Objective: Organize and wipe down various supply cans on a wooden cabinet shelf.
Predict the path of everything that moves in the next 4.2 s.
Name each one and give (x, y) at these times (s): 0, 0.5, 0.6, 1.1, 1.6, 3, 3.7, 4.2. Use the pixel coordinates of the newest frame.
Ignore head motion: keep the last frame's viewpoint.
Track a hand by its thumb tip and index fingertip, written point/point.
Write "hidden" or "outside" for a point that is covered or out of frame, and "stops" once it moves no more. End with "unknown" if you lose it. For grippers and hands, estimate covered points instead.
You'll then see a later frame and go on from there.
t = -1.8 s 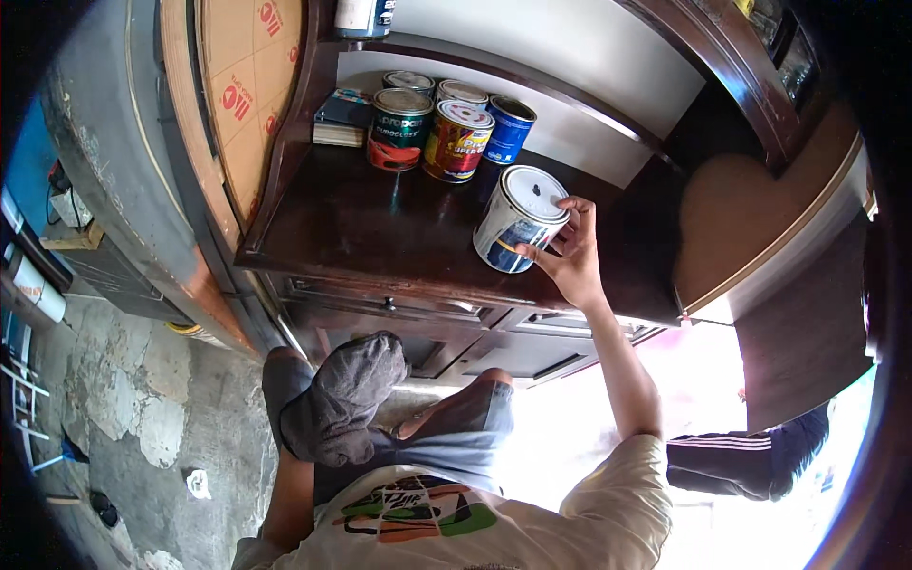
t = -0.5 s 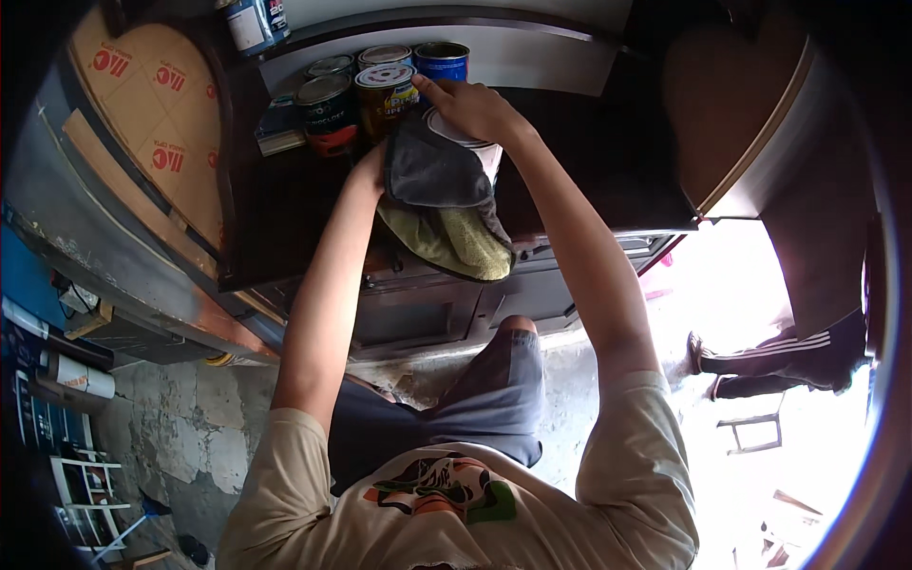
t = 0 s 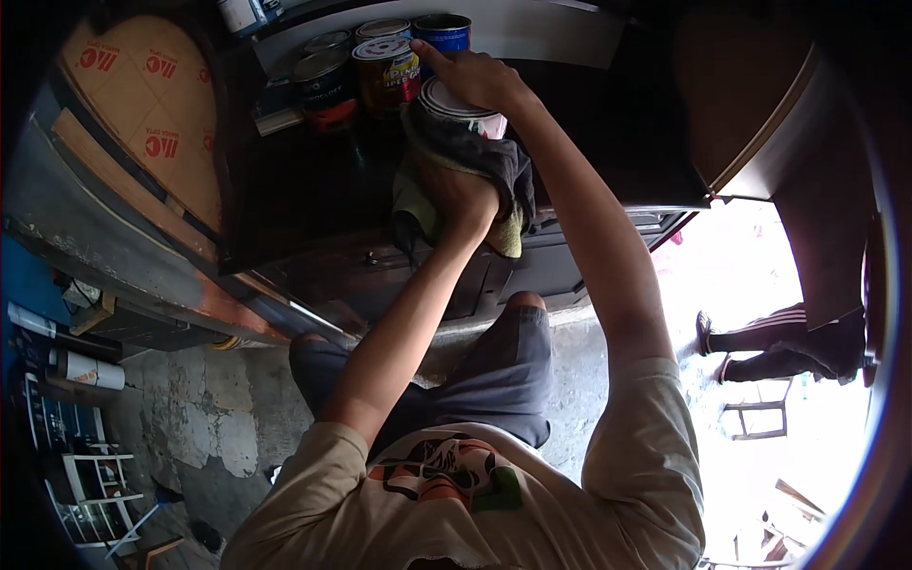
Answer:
white and blue paint can with white lid: (463, 118) (465, 116) (464, 115) (461, 125) (463, 112) hidden hidden (478, 133)
grey and green cleaning cloth: (473, 164) (453, 169) (457, 169) (468, 193) (462, 183) (479, 115) (484, 116) (399, 93)
left hand: (486, 151)/(439, 118) (422, 106)/(436, 100) (433, 108)/(442, 95) (475, 183)/(438, 173) (448, 146)/(443, 127) (494, 88)/(488, 96) (501, 101)/(490, 98) (388, 44)/(388, 39)
right hand: (416, 49)/(443, 82) (413, 45)/(438, 79) (412, 43)/(439, 81) (415, 42)/(440, 83) (416, 43)/(444, 81) (600, 52)/(538, 31) (592, 56)/(529, 34) (566, 67)/(542, 50)

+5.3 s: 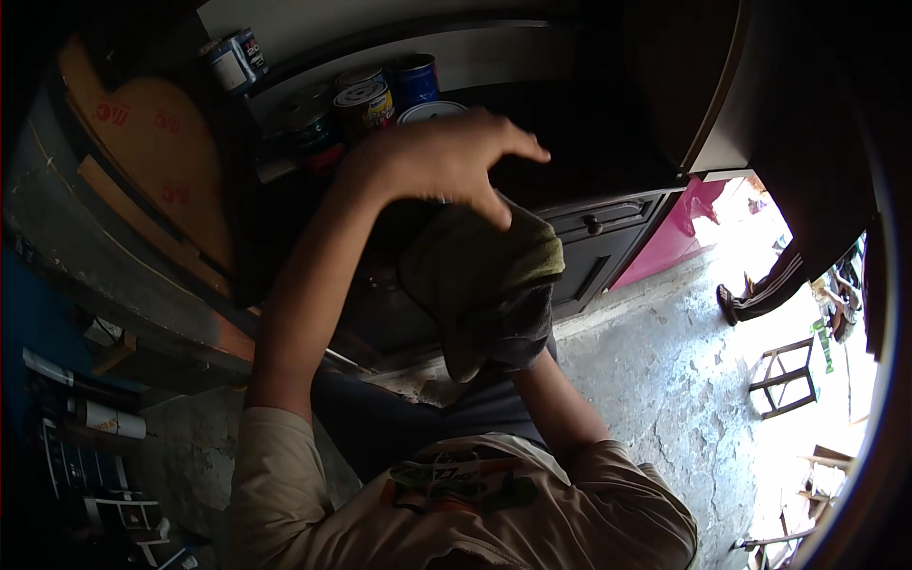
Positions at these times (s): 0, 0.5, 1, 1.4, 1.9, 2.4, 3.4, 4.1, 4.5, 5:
white and blue paint can with white lid: (432, 117) (436, 146) (439, 167) (439, 166) (438, 165) (444, 166) hidden (441, 161) (446, 149) (434, 120)
grey and green cleaning cloth: (484, 285) (459, 145) (482, 161) (464, 176) (482, 165) (480, 163) (461, 199) (473, 201) stops
left hand: (501, 206)/(531, 148) (477, 93)/(445, 128) (478, 87)/(461, 75) (484, 96)/(457, 125) (482, 99)/(457, 127) (477, 87)/(458, 113) (479, 95)/(448, 93) (478, 108)/(433, 86) (470, 124)/(441, 89) (463, 106)/(444, 67)
right hand: (475, 264)/(489, 226) (461, 128)/(458, 126) (456, 114)/(440, 124) (438, 175)/(440, 160) (468, 105)/(448, 116) (466, 113)/(447, 113) (444, 143)/(443, 120) (476, 184)/(466, 156) (486, 178)/(482, 157) (476, 179)/(474, 159)

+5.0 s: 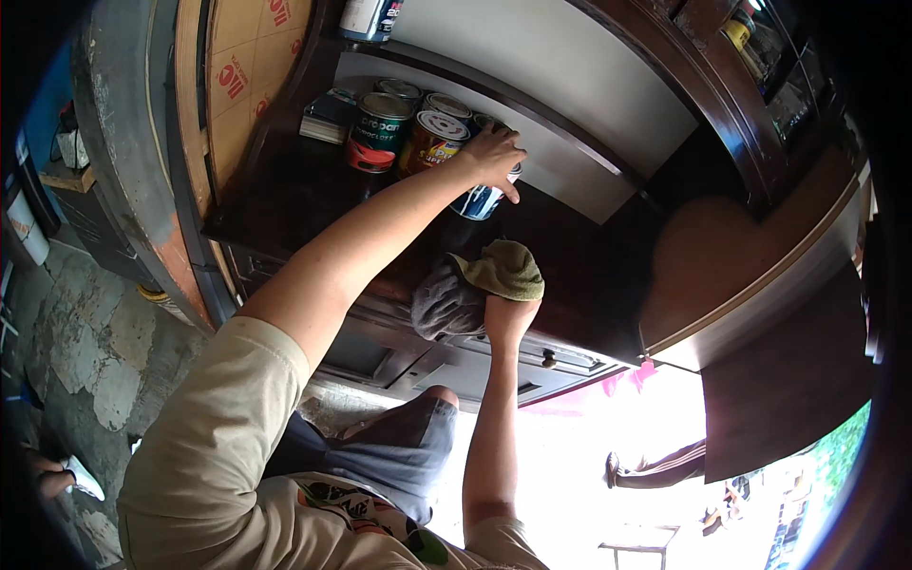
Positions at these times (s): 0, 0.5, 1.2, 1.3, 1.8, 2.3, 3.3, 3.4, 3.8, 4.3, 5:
grey and green cleaning cloth: (476, 286) (497, 291) (273, 232) (251, 235) (563, 308) (484, 277) (639, 187) (638, 171) (550, 119) (440, 84) (626, 201)
left hand: (511, 196)/(520, 152) (508, 174)/(497, 127) (225, 339)/(240, 327) (218, 327)/(235, 312) (153, 357)/(162, 345) (266, 202)/(268, 188) (297, 196)/(285, 191) (301, 199)/(286, 193) (320, 202)/(301, 190) (304, 195)/(286, 193) (298, 198)/(285, 198)
right hand: (489, 270)/(499, 254) (516, 274)/(531, 263) (265, 228)/(281, 200) (252, 242)/(259, 206) (573, 310)/(587, 291) (513, 278)/(514, 254) (628, 177)/(636, 181) (618, 167)/(626, 174) (504, 90)/(514, 97) (443, 67)/(445, 68) (638, 170)/(642, 183)

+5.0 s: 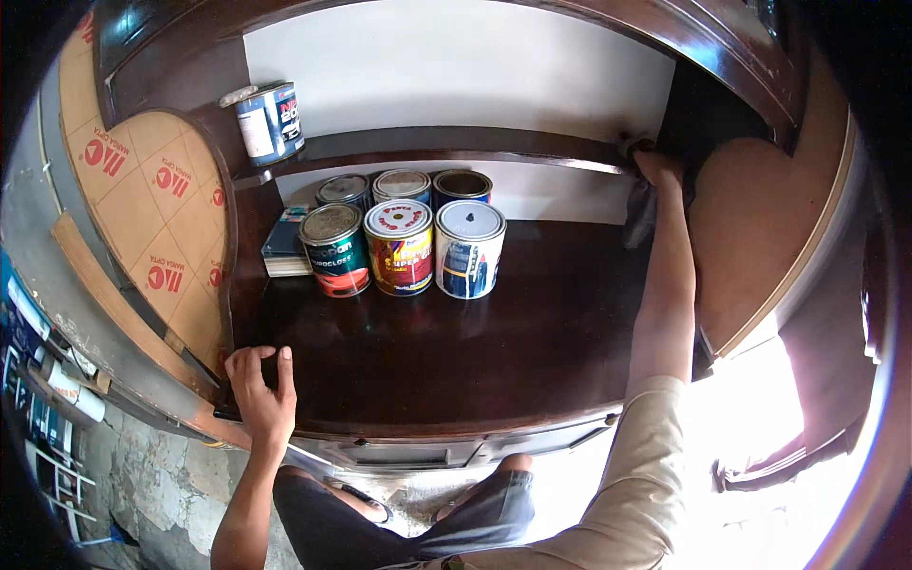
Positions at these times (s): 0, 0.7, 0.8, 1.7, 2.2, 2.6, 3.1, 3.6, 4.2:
grey and green cleaning cloth: (640, 185) (340, 163) (344, 162) (645, 173) (647, 176) (594, 171) (481, 161) (586, 161) (363, 153)
right hand: (637, 145)/(648, 156) (308, 174)/(319, 151) (329, 176)/(327, 147) (639, 168)/(647, 160) (645, 167)/(656, 171) (544, 146)/(555, 152) (484, 146)/(492, 135) (569, 129)/(595, 135) (278, 177)/(327, 138)

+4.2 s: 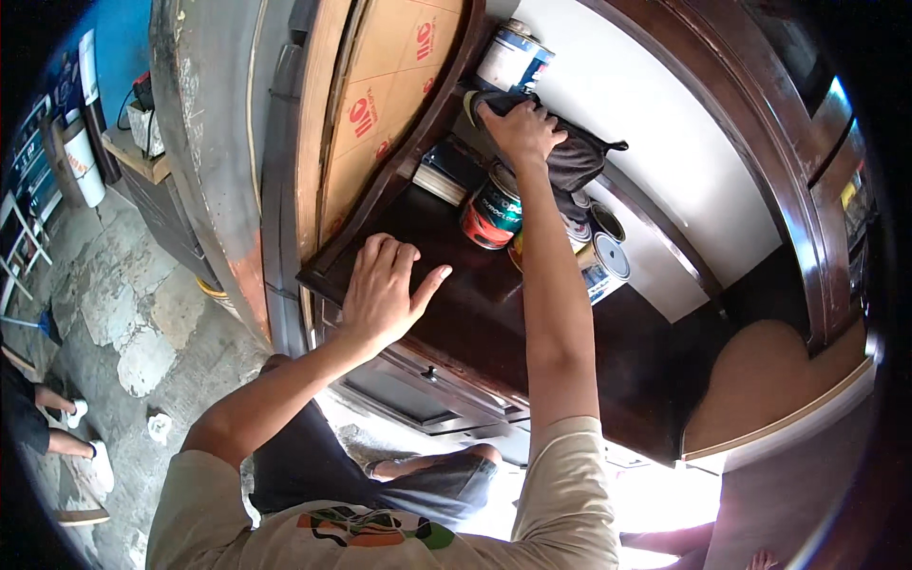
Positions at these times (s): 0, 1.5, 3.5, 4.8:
grey and green cleaning cloth: (559, 145) (521, 144) (640, 226) (665, 264)
left hand: (442, 272)/(414, 262) (442, 266)/(410, 261) (440, 266)/(407, 262) (413, 256)/(394, 260)
right hand: (481, 108)/(533, 109) (485, 104)/(532, 113) (694, 238)/(685, 219) (692, 248)/(697, 248)

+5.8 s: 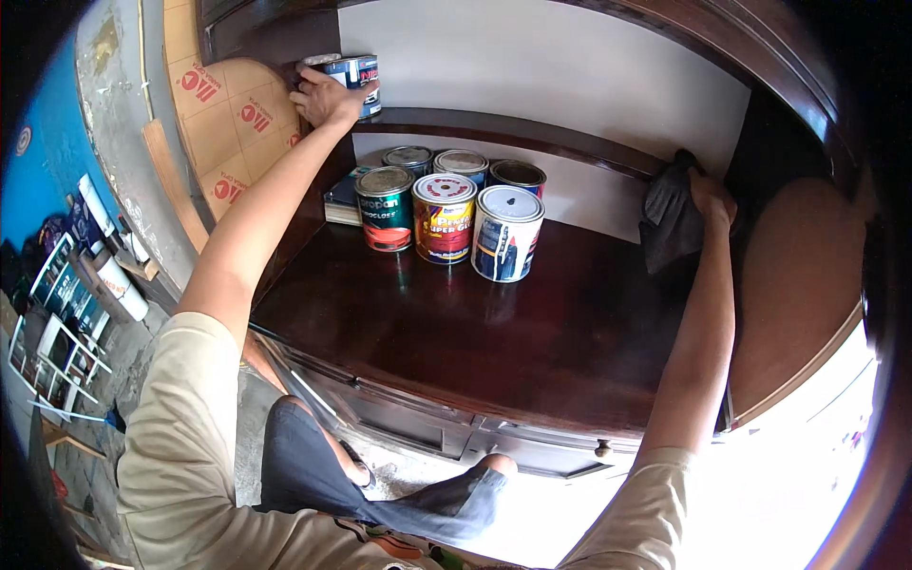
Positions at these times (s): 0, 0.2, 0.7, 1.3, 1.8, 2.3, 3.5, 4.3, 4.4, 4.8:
grey and green cleaning cloth: (670, 212) (669, 211) (667, 211) (667, 209) (665, 207) (664, 207) (665, 209) (663, 207) (657, 213) (559, 160)
blue paint can with a brush on top: (355, 84) (353, 85) (352, 83) (351, 85) (351, 85) (353, 83) (471, 86) (489, 89) stops
left hand: (375, 80)/(303, 73) (371, 77)/(299, 77) (378, 83)/(319, 86) (375, 85)/(320, 87) (375, 86)/(320, 86) (378, 79)/(324, 81) (500, 88)/(434, 73) (388, 237)/(372, 216) (334, 256)/(321, 247) (319, 261)/(304, 255)
right hand: (695, 169)/(709, 181) (692, 167)/(705, 178) (691, 166)/(705, 178) (691, 165)/(704, 179) (691, 165)/(703, 183) (692, 160)/(704, 179) (691, 162)/(704, 183) (685, 164)/(696, 184) (668, 162)/(681, 184) (595, 136)/(574, 136)

